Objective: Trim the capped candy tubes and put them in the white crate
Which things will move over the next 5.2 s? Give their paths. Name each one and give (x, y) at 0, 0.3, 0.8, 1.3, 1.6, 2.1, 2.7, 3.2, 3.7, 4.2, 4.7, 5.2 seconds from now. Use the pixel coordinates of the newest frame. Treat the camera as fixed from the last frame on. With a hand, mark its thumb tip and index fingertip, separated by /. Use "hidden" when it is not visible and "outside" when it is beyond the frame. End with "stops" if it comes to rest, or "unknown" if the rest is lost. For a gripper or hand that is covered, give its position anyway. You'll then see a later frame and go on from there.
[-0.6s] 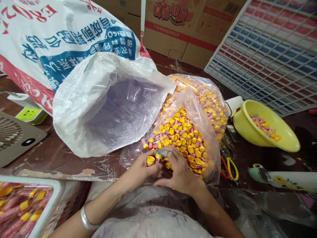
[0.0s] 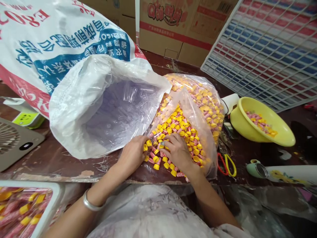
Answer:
bunch of yellow-capped candy tubes: (147, 145) (150, 149) (140, 192) (137, 175) (133, 167) hidden hidden hidden hidden hidden hidden hidden
bunch of yellow-capped candy tubes: hidden hidden hidden hidden hidden hidden hidden hidden (150, 155) (145, 163) (124, 149) (133, 150)
pink candy with yellow cap: hidden hidden (157, 152) (152, 155) (143, 163) hidden hidden hidden hidden hidden hidden hidden
left hand: (148, 147)/(150, 143) (152, 151)/(153, 146) (151, 181)/(161, 174) (146, 168)/(149, 156) (146, 169)/(150, 166) unknown
right hand: (161, 149)/(162, 147) (161, 149)/(160, 149) (159, 147)/(158, 142) (146, 182)/(151, 149) (137, 184)/(142, 158) (157, 159)/(161, 157) (159, 154)/(160, 154) (161, 147)/(162, 142) (158, 151)/(154, 149) (141, 179)/(143, 161) (147, 163)/(146, 164) (148, 153)/(151, 151)

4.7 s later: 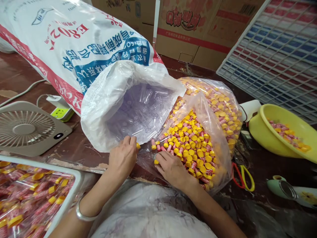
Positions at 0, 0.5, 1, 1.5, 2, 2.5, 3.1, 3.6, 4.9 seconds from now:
bunch of yellow-capped candy tubes: (137, 147) (145, 149) (143, 157) (146, 162) (154, 161) (159, 158) (144, 153) (151, 163) hidden
pink candy with yellow cap: hidden (160, 151) (158, 152) (163, 149) (158, 160) hidden hidden hidden hidden
left hand: (133, 145)/(134, 143) (140, 150)/(141, 147) (156, 159)/(155, 154) (158, 166)/(158, 164) (162, 161)/(160, 165) (162, 162)/(161, 158) (157, 152)/(155, 155) (164, 162)/(163, 163) unknown
right hand: (158, 163)/(157, 164) (160, 154)/(163, 151) (163, 151)/(164, 144) (167, 149)/(168, 143) (147, 176)/(157, 154) (169, 174)/(169, 173) (173, 174)/(172, 176) (168, 171)/(165, 157) (180, 152)/(177, 151)

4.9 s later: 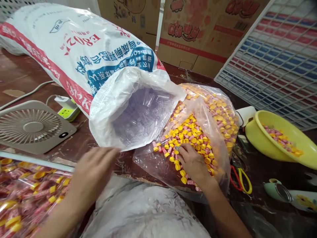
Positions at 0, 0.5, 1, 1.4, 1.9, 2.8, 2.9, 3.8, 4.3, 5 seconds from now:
bunch of yellow-capped candy tubes: hidden hidden (166, 157) (163, 154) (164, 147) (156, 165) (155, 163) (156, 133) (147, 148) (150, 165)
pink candy with yellow cap: hidden hidden hidden hidden hidden hidden hidden hidden (169, 158) (161, 166)
right hand: (180, 153)/(177, 152) (183, 147)/(184, 145) (160, 172)/(166, 150) (173, 163)/(178, 148) (191, 144)/(191, 148) (174, 156)/(173, 161) (165, 169)/(167, 154) (179, 146)/(179, 147) (178, 157)/(178, 159) (163, 172)/(160, 150)

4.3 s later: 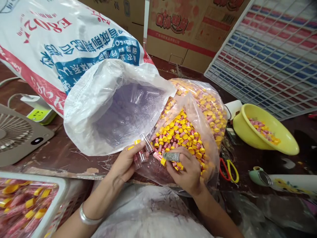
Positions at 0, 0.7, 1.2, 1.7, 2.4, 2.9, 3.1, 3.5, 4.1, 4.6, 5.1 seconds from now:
bunch of yellow-capped candy tubes: (137, 149) (140, 168) hidden hidden hidden hidden hidden hidden hidden hidden hidden
bunch of yellow-capped candy tubes: hidden hidden hidden hidden (157, 154) (154, 155) (143, 138) (135, 140) (144, 160) (127, 157) (129, 147)
pink candy with yellow cap: (160, 159) (152, 168) hidden hidden hidden hidden hidden hidden hidden hidden hidden
left hand: (148, 143)/(148, 145) (149, 163)/(150, 168) unknown
right hand: (169, 157)/(169, 159) (154, 174)/(150, 150) (161, 161)/(164, 155) (169, 150)/(169, 151) (163, 154)/(163, 151) (150, 170)/(155, 148) (161, 156)/(165, 144) (163, 151)/(160, 155) (152, 171)/(155, 156) (153, 162)/(159, 151) (150, 149)/(151, 148)

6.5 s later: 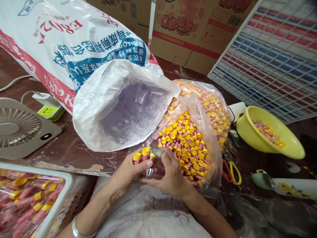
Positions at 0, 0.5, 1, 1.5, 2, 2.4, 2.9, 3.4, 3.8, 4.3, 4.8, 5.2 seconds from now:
bunch of yellow-capped candy tubes: hidden hidden hidden hidden (156, 156) (150, 139) (146, 147) (145, 160) (153, 151) (150, 149) (147, 146) (144, 155)
right hand: (141, 178)/(151, 156) (173, 150)/(172, 150) (174, 146)/(172, 149) (170, 147)/(173, 143) (148, 172)/(154, 150) (165, 150)/(169, 140) (162, 148)/(160, 147) (161, 151)/(163, 158) (150, 167)/(159, 151) (174, 138)/(172, 139) (179, 143)/(173, 141) (177, 144)/(173, 142)

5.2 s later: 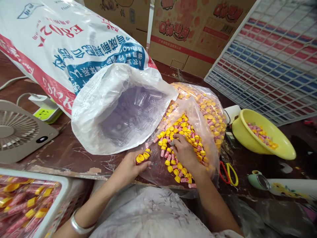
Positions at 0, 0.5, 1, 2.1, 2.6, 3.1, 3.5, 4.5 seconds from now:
pink candy with yellow cap: hidden hidden hidden hidden hidden (163, 144) (167, 148) (149, 150)
left hand: (152, 161)/(150, 162) (150, 165)/(151, 161) (160, 167)/(158, 167) unknown
right hand: (176, 146)/(172, 144) (170, 149)/(170, 150) (159, 166)/(161, 156) (166, 151)/(168, 150) (166, 154)/(168, 156) (167, 145)/(168, 142) (170, 148)/(170, 144) (167, 148)/(170, 148)

